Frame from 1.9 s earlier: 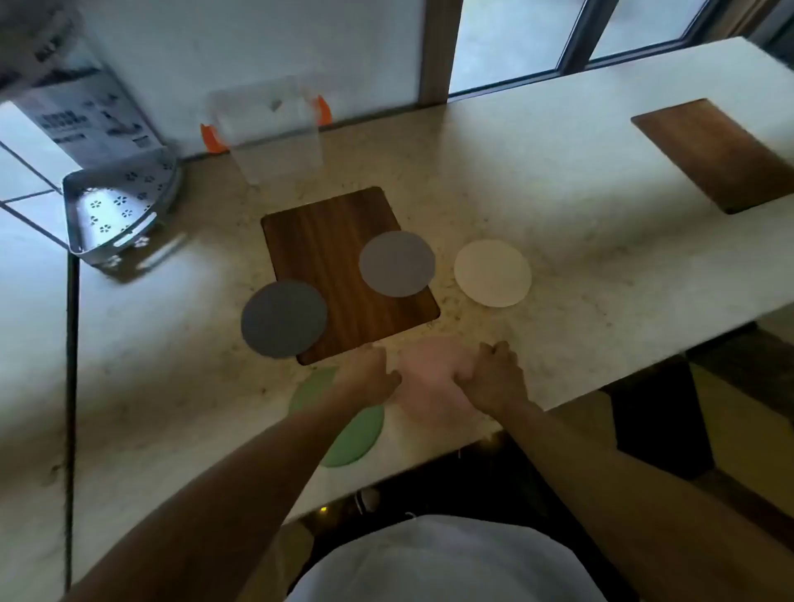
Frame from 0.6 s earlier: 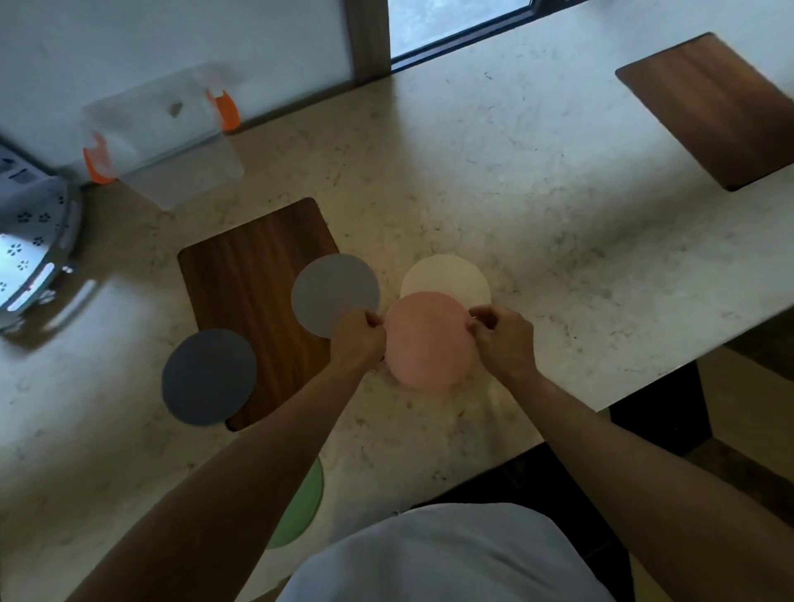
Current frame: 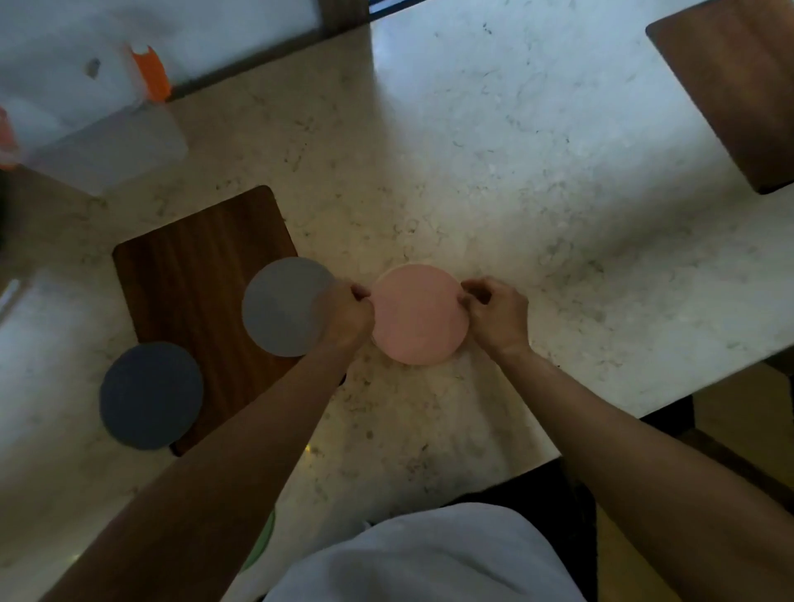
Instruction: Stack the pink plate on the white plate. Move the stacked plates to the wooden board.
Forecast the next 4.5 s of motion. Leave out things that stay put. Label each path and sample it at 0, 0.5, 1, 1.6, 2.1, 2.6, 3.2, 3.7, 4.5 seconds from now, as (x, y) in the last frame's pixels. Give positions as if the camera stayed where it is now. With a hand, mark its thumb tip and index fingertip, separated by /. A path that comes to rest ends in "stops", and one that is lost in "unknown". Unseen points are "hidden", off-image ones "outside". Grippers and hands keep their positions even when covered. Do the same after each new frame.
pink round plate: (419, 315) (416, 313) (415, 317) (351, 308) (285, 307) (292, 306) (292, 306) (286, 307) (142, 392)
left hand: (365, 300)/(369, 296) (369, 297)/(367, 298) (365, 308)/(372, 314) (294, 304)/(297, 305) (238, 310)/(233, 308) (239, 311)/(236, 308) (242, 308)/(241, 311) (241, 313)/(235, 309) (90, 414)/(83, 409)
right hand: (461, 294)/(461, 285) (463, 294)/(465, 296) (462, 307)/(460, 308) (388, 286)/(389, 282) (321, 281)/(322, 279) (334, 280)/(336, 275) (335, 280)/(338, 278) (324, 286)/(326, 290) (181, 355)/(189, 349)

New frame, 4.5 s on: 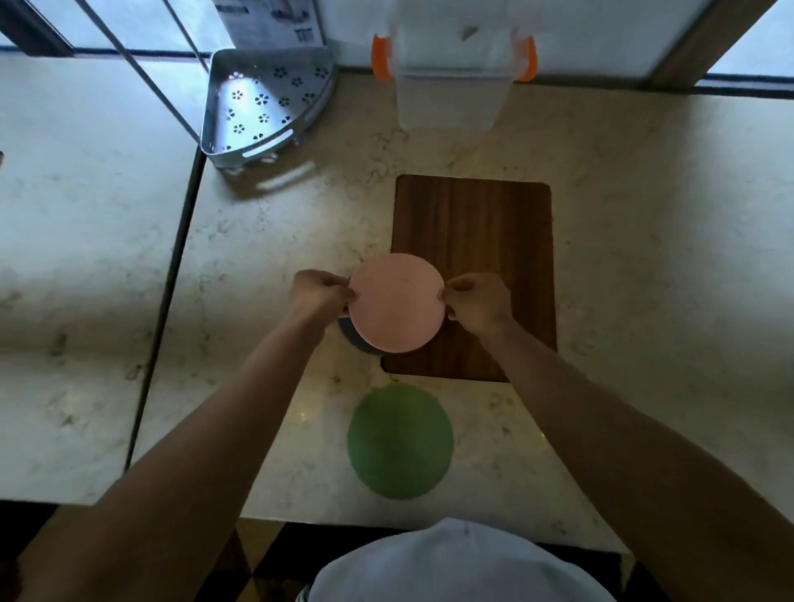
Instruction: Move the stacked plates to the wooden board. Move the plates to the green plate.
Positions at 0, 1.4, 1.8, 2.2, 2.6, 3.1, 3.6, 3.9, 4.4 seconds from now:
pink round plate: (397, 303) (383, 306) (382, 306) (379, 320) (383, 393) (394, 438) (396, 445) (401, 444) (405, 445)
left hand: (352, 299)/(353, 292) (336, 302)/(337, 311) (337, 302)/(341, 300) (333, 313)/(336, 313) (333, 391)/(331, 393) (343, 444)/(345, 436) (346, 452)/(353, 448) (349, 451)/(357, 450) (353, 452)/(360, 461)
right hand: (441, 290)/(444, 288) (430, 300)/(427, 318) (428, 299)/(428, 315) (425, 305)/(427, 307) (431, 377)/(430, 377) (441, 423)/(441, 423) (444, 427)/(444, 433) (450, 426)/(451, 427) (456, 424)/(454, 423)

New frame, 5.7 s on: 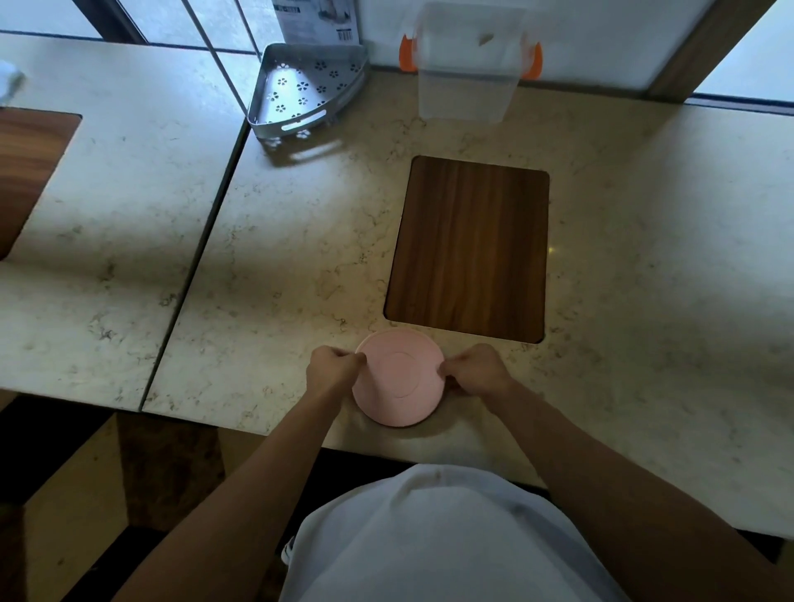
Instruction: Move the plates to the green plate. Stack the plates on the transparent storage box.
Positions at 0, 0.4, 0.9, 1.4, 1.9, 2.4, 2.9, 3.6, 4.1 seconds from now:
pink round plate: (398, 377) (410, 328) (442, 205) (460, 53) outside (467, 35) (469, 38) (470, 31) outside
left hand: (359, 356)/(360, 360) (370, 315)/(372, 318) (405, 185)/(403, 191) (418, 37)/(418, 42) outside (433, 25)/(432, 19) (437, 25)/(435, 20) (431, 9)/(427, 8) outside
right hand: (440, 368)/(444, 374) (450, 313)/(451, 315) (480, 187)/(483, 189) (505, 36)/(506, 40) outside (504, 32)/(510, 27) (508, 28)/(512, 26) (504, 27)/(517, 8) outside

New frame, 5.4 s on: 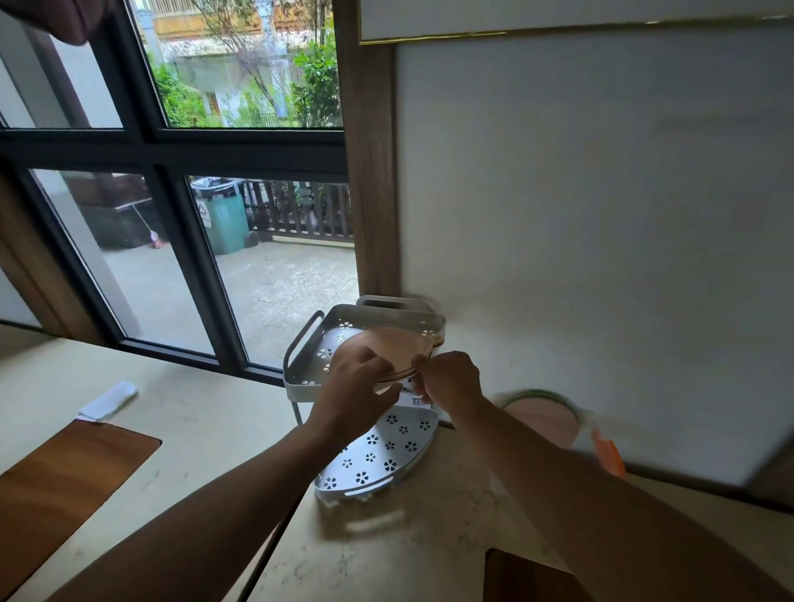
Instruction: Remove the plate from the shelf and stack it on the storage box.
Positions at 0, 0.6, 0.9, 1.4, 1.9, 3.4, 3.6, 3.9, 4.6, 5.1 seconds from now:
tan round plates with hanging tabs: (385, 351) (425, 323) (471, 356) (543, 428) (547, 410) (537, 428) stops
left hand: (396, 383)/(395, 374) (421, 353)/(414, 346) (449, 353)/(444, 353) (491, 411)/(493, 400) (511, 386)/(515, 382) (507, 398)/(507, 399) (507, 398)/(507, 397) (507, 399)/(508, 399) (516, 408)/(512, 397) (514, 403)/(515, 399)
right hand: (414, 359)/(416, 376) (437, 321)/(428, 333) (495, 316)/(492, 339) (588, 389)/(581, 397) (606, 380)/(596, 386) (577, 410)/(574, 401) (575, 414)/(576, 405) (579, 409)/(577, 400) (572, 421)/(576, 412) (572, 423)/(575, 414)

